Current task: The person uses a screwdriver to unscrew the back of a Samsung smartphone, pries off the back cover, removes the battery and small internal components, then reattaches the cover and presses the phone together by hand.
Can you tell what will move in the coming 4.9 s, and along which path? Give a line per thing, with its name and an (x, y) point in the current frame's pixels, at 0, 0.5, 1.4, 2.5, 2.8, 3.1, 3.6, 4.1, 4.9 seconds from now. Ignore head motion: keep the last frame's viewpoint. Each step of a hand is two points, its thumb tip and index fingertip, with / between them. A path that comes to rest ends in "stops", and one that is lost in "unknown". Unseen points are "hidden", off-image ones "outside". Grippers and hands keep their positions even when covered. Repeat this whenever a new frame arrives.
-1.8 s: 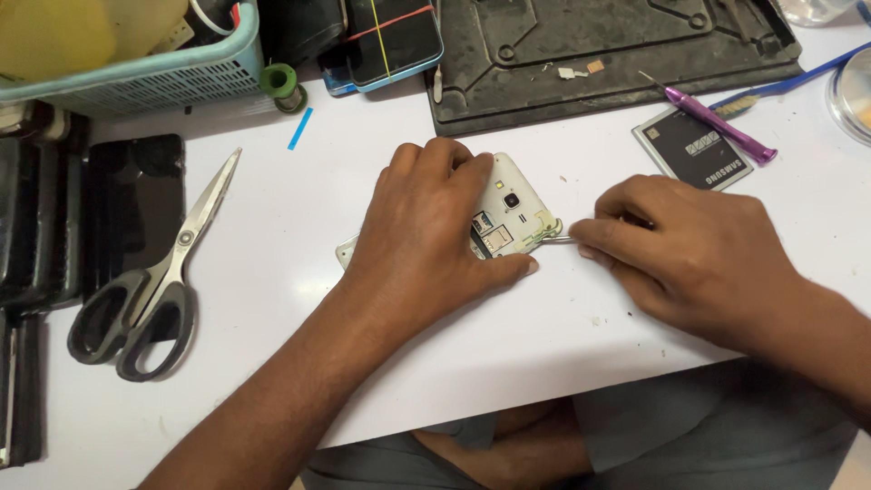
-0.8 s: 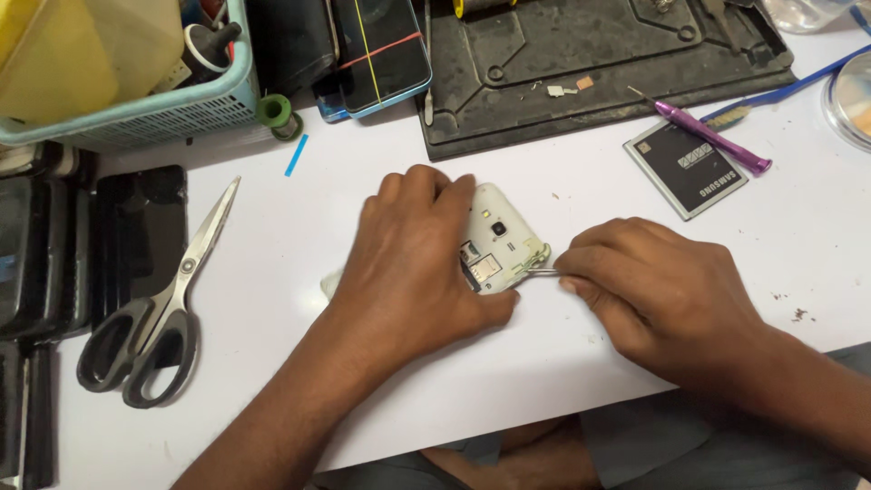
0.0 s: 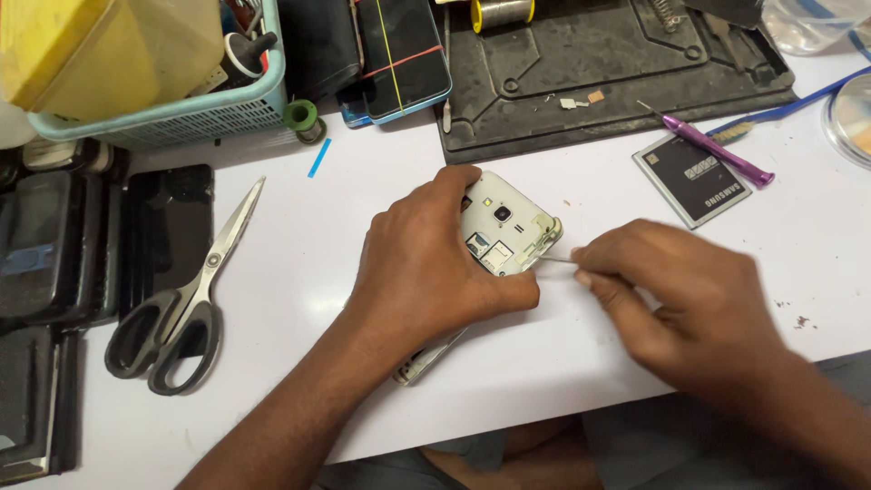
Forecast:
white and gold Samsung smartphone: (459, 261) (460, 274) (455, 276) (456, 294) (459, 283) (455, 288) (447, 288) (428, 281) (414, 291)
orange and black screwdriver: (653, 278) (673, 231) (650, 250) (651, 259) (647, 304) (633, 320) (648, 301) (568, 297) (600, 364)
small yellowish-white plastic fragment: (543, 241) (545, 257) (537, 263) (536, 278) (539, 266) (532, 269) (523, 274) (514, 275) (563, 337)
left hand: (523, 285)/(474, 179) (513, 309)/(475, 202) (512, 306)/(471, 205) (515, 323)/(477, 211) (518, 306)/(474, 200) (518, 310)/(469, 206) (500, 314)/(459, 210) (491, 301)/(455, 189) (468, 303)/(437, 191)
right hand: (588, 277)/(582, 263) (623, 276)/(595, 256) (599, 285)/(585, 263) (615, 302)/(579, 279) (582, 301)/(574, 289) (560, 303)/(557, 295) (572, 294)/(572, 244) (510, 299)/(520, 279) (551, 354)/(560, 350)

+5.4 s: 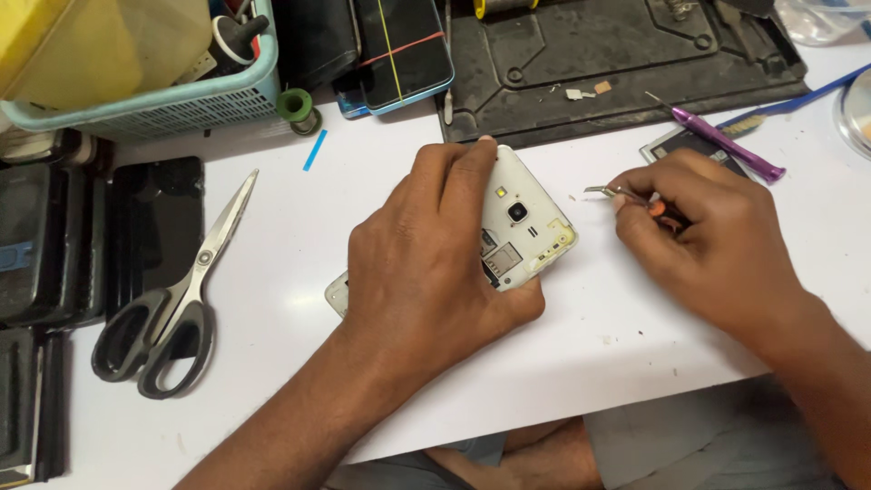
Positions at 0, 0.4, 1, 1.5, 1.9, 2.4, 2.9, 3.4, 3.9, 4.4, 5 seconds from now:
orange and black screwdriver: (676, 219) (667, 217) (672, 219) (676, 213) (628, 261) (619, 241) (614, 244) (639, 240) (640, 247) (652, 261) (650, 248)
small yellowish-white plastic fragment: (610, 192) (597, 189) (589, 200) stops
left hand: (520, 287)/(481, 143) (521, 283)/(482, 144) (520, 284)/(484, 149) (511, 289)/(478, 165) (515, 309)/(466, 164) (507, 295)/(459, 183) (513, 297)/(465, 188) (518, 299)/(473, 191) (521, 298)/(476, 191) (527, 312)/(477, 200) (526, 308)/(477, 197)
right hand: (624, 210)/(623, 189) (615, 205)/(614, 183) (614, 196)/(620, 188) (636, 214)/(661, 180) (587, 281)/(561, 255) (595, 263)/(558, 245) (581, 268)/(541, 246) (613, 280)/(568, 248) (612, 289)/(566, 247) (614, 288)/(574, 264) (607, 275)/(568, 259)

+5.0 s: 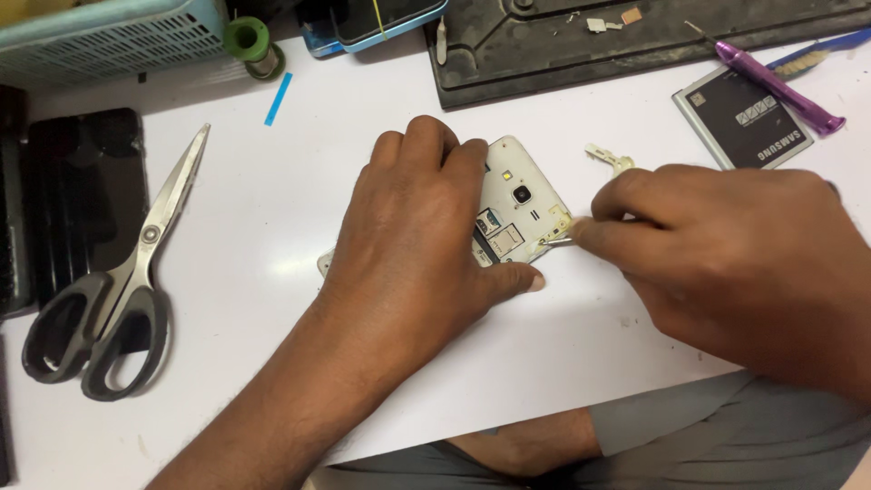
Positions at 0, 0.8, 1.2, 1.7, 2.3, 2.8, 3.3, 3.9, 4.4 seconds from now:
white and gold Samsung smartphone: (455, 225) (453, 224) (458, 226) (454, 231) (458, 231) (447, 251) (442, 247) (444, 248) (452, 247)
orange and black screwdriver: (687, 220) (683, 202) (696, 250) (685, 170) (663, 290) (660, 311) (650, 168) (641, 332) (653, 289)
left hand: (531, 292)/(473, 157) (529, 289)/(476, 166) (540, 292)/(483, 167) (535, 300)/(478, 177) (535, 302)/(480, 183) (527, 320)/(472, 182) (525, 317)/(469, 205) (521, 316)/(466, 214) (528, 314)/(474, 199)
right hand: (630, 253)/(584, 234) (627, 248)/(579, 233) (632, 281)/(604, 256) (618, 253)/(616, 248) (631, 318)/(595, 274) (577, 313)/(572, 295) (622, 258)/(559, 251) (571, 316)/(562, 293) (598, 296)/(584, 272)

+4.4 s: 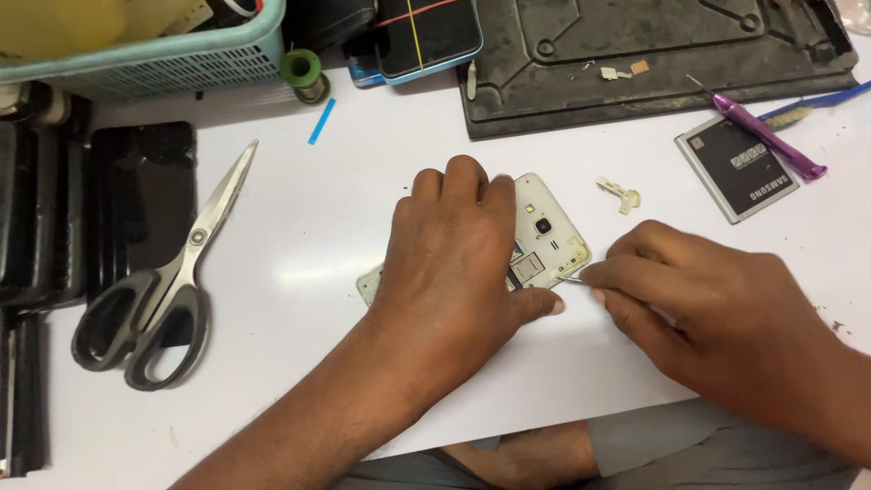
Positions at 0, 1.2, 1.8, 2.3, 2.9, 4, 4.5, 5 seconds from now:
white and gold Samsung smartphone: (480, 252) (477, 250) (475, 245) (475, 250) (470, 283) (468, 283) (459, 301) (454, 297)
orange and black screwdriver: (667, 299) (677, 247) (663, 236) (686, 294) (667, 315) (644, 360) (640, 304) (663, 328)
left hand: (550, 317)/(504, 208) (548, 315)/(501, 207) (546, 309)/(504, 212) (543, 312)/(506, 216) (536, 346)/(496, 241) (541, 348)/(500, 244) (524, 366)/(487, 254) (508, 359)/(487, 242)
right hand: (615, 305)/(602, 283) (642, 295)/(594, 271) (588, 280)/(571, 264) (613, 315)/(596, 295) (588, 329)/(563, 307) (566, 328)/(572, 338) (595, 355)/(541, 327) (640, 283)/(636, 240)

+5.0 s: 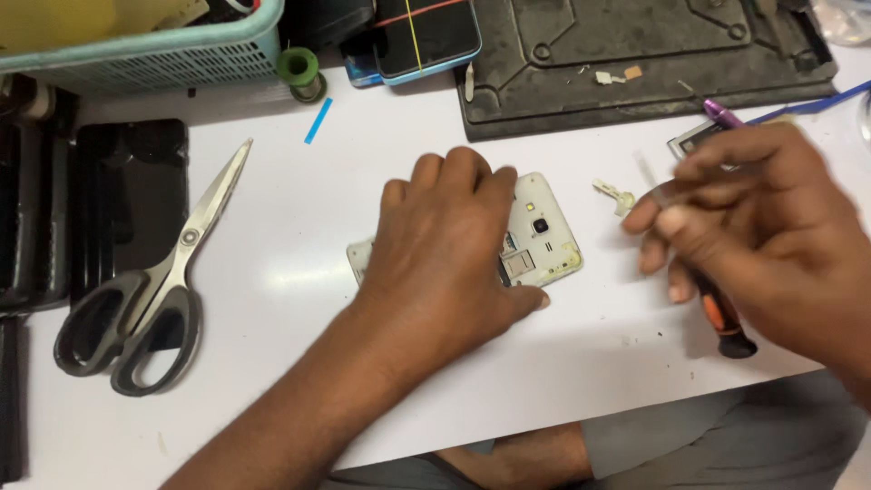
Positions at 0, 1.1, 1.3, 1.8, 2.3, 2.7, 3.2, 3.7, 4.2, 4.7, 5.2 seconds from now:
white and gold Samsung smartphone: (468, 245) (495, 238) (500, 241) (502, 197) (505, 181) (502, 186) (488, 210) (506, 217) (509, 205) (511, 203) (539, 201)
orange and black screwdriver: (698, 269) (729, 247) (739, 242) (698, 175) (666, 167) (669, 181) (591, 155) (686, 127) (724, 88) (720, 65) (752, 47)
left hand: (528, 311)/(505, 184) (543, 305)/(525, 179) (544, 309)/(535, 141) (549, 261)/(541, 81) (543, 240)/(537, 75) (548, 243)/(533, 73) (534, 257)/(518, 97) (552, 276)/(537, 112) (537, 271)/(523, 127) (527, 264)/(520, 148) (561, 267)/(555, 140)
right hand: (673, 221)/(667, 177) (712, 246)/(679, 168) (685, 231)/(664, 156) (619, 194)/(606, 208) (601, 190)/(592, 204) (595, 201)/(585, 216) (551, 209)/(559, 228) (622, 162)/(609, 209) (671, 104)/(663, 151) (665, 92)/(656, 141) (708, 65)/(664, 110)

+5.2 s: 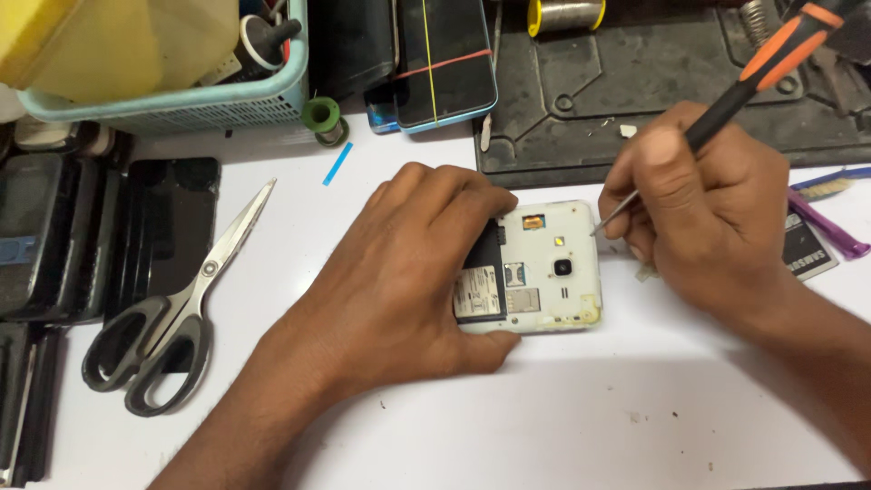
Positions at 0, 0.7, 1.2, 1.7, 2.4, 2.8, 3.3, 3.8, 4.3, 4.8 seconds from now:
white and gold Samsung smartphone: (479, 269) (494, 244) (523, 184) (519, 180) (542, 213) (539, 213) (539, 222) (542, 224) (539, 231) (532, 233)
orange and black screwdriver: (714, 120) (614, 268) (626, 254) (619, 256) (628, 269) (626, 271) (617, 281) (620, 275) (614, 283) (597, 292)
left hand: (499, 345)/(499, 205) (489, 219)/(467, 134) (490, 214)/(478, 115) (510, 256)/(480, 132) (523, 291)/(521, 155) (517, 293)/(515, 166) (512, 311)/(530, 186) (524, 295)/(494, 151) (525, 340)/(456, 65) (494, 303)/(447, 78)
right hand: (659, 139)/(624, 180) (572, 288)/(518, 224) (533, 303)/(562, 167) (516, 313)/(573, 157) (547, 315)/(568, 184) (544, 325)/(566, 187) (549, 329)/(562, 196) (551, 328)/(574, 197) (550, 332)/(566, 192) (541, 349)/(545, 218)

